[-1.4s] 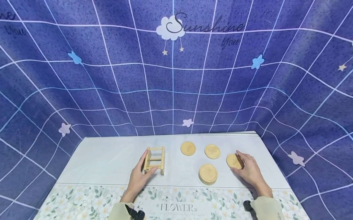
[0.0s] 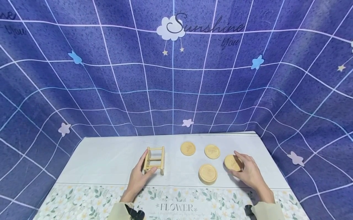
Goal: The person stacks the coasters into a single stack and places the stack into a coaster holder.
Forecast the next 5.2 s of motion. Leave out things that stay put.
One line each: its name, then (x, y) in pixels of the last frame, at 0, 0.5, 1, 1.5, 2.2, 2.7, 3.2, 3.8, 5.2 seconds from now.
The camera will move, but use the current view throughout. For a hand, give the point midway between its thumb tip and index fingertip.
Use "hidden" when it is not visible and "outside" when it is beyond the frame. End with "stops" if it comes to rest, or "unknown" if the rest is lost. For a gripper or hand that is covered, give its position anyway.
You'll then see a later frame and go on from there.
round wooden coaster: (233, 163) (231, 163) (230, 163) (227, 165) (222, 168) (218, 170) (214, 170) (212, 171) (209, 172)
right hand: (229, 161) (228, 162) (226, 162) (223, 164) (217, 167) (214, 168) (210, 169) (208, 170) (203, 171)

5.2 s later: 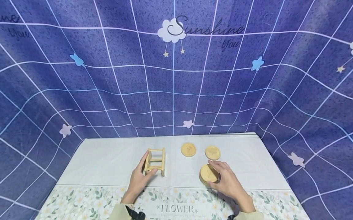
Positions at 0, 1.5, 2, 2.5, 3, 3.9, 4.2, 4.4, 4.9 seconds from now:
right hand: (204, 172) (206, 169) (208, 166) (209, 162) (212, 159) (212, 155) stops

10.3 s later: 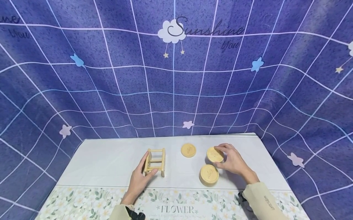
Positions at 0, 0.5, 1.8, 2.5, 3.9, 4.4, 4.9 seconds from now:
round wooden coaster: (215, 155) (214, 157) (213, 167) (211, 171) (210, 173) stops
right hand: (211, 156) (211, 158) (209, 168) (207, 171) (205, 174) stops

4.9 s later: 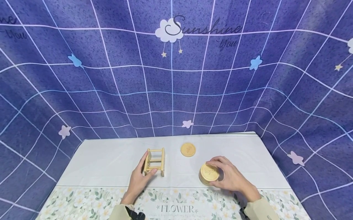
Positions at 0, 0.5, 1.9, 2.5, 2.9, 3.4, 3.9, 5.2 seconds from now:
right hand: (204, 174) (201, 170) (185, 161) (181, 159) (180, 154) (180, 148) stops

